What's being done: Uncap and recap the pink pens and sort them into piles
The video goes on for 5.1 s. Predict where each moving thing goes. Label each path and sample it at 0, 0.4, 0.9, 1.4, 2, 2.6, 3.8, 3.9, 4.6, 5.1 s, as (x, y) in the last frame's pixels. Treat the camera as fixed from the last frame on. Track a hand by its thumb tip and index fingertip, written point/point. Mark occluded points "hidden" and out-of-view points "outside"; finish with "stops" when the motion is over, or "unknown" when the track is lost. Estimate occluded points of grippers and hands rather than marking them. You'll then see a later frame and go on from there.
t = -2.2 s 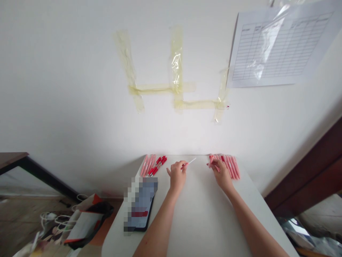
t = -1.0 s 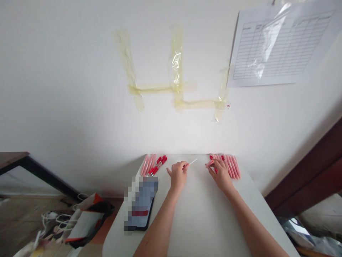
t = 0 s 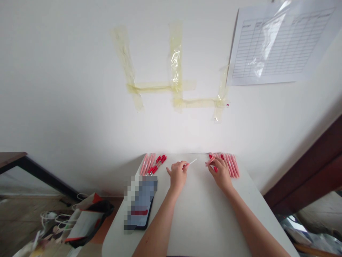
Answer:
pink pen: (211, 161) (206, 163) (204, 164) (203, 167) (199, 169) stops
right hand: (209, 165)/(208, 164) (208, 166)/(206, 163) (209, 167)/(205, 163) (206, 168)/(201, 164) (206, 167)/(204, 167) stops

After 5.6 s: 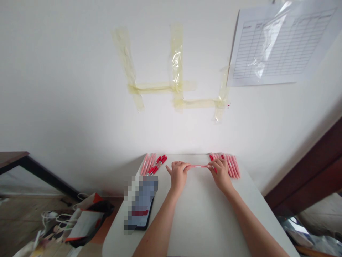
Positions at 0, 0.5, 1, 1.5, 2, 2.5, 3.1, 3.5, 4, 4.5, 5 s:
pink pen: (199, 166) (198, 167) (199, 168) (199, 168) (202, 166) (219, 170) (220, 169) (219, 169) (219, 167) (220, 165) (234, 157)
left hand: (189, 168)/(191, 166) (190, 168)/(192, 167) (190, 168)/(192, 166) (190, 168)/(192, 167) (194, 170)/(194, 168) (194, 176)/(194, 170) stops
right hand: (208, 166)/(208, 167) (207, 168)/(208, 166) (208, 167)/(209, 169) (208, 167)/(210, 171) (211, 164)/(211, 162) (232, 156)/(226, 162) (233, 160)/(230, 167) (232, 159)/(229, 166) (234, 157)/(225, 160) (225, 161)/(223, 155) (231, 156)/(234, 157)

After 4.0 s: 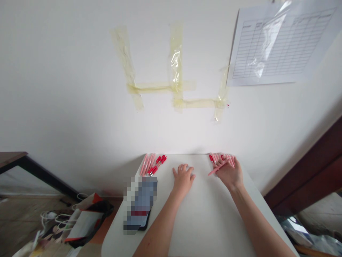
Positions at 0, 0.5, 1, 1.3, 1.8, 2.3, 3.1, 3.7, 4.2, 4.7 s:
pink pen: (219, 167) (220, 165) (233, 156) (227, 157) (225, 158) (224, 157) (226, 165) stops
red pen: (159, 165) (159, 165) (159, 165) (159, 165) (159, 165) (159, 165) (160, 163) (165, 165) (172, 162) (191, 171)
right hand: (234, 157)/(225, 160) (224, 161)/(222, 155) (231, 156)/(233, 157) (227, 161)/(224, 156) (224, 164)/(220, 161) (221, 164)/(218, 160) (203, 172)/(199, 171) (205, 172)/(200, 170) (204, 172)/(200, 170) (202, 172)/(199, 165)

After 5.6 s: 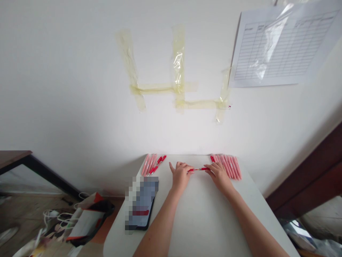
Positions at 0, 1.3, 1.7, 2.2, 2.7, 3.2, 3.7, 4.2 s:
left hand: (194, 172)/(195, 170) (193, 171)/(194, 168) (193, 171)/(194, 169) (188, 170)/(194, 170) stops
right hand: (206, 171)/(204, 166) (210, 167)/(206, 166) (213, 167)/(210, 165) (212, 167)/(209, 166) (214, 167)/(210, 164) (209, 168)/(209, 165) stops

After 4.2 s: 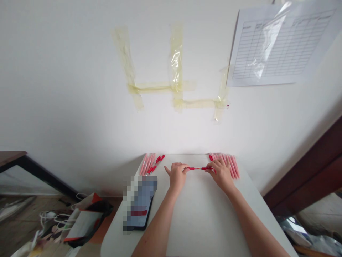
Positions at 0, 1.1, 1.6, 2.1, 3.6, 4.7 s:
red pen: (193, 168) (193, 166) (193, 167) (192, 167) (182, 165) (189, 170)
red pen cap: hidden hidden hidden (207, 168) (202, 174) (201, 174)
left hand: (188, 169)/(191, 168) (187, 167)/(189, 167) (188, 167)/(190, 166) (187, 167)/(190, 166) (181, 167)/(182, 167) (190, 171)/(192, 170)
right hand: (208, 168)/(207, 167) (208, 168)/(207, 162) (207, 168)/(206, 166) (207, 168)/(207, 168) (207, 172)/(201, 173) (204, 170)/(201, 169)

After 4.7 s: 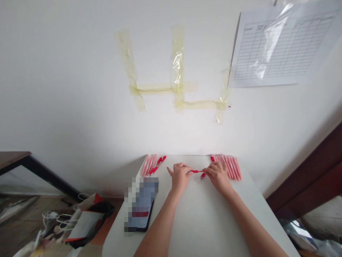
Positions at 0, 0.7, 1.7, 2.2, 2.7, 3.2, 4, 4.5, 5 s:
red pen: (191, 171) (181, 166) (181, 167) (182, 167) (183, 164) (185, 164) (182, 165) (182, 169) (182, 169)
red ink refill: (201, 171) (203, 165) (193, 173) stops
left hand: (191, 172)/(193, 171) (181, 169)/(182, 167) (182, 169)/(183, 167) (183, 168)/(185, 166) (183, 168)/(186, 165) (183, 167)/(188, 164) (183, 168)/(184, 166) (184, 169)/(183, 170) (184, 170)/(183, 170)
right hand: (206, 171)/(203, 170) (212, 166)/(207, 165) (200, 168)/(195, 168) (197, 166)/(194, 164) (193, 168)/(190, 165) (192, 169)/(189, 167) (196, 165)/(193, 166) (195, 169)/(191, 169) (193, 170)/(189, 171)

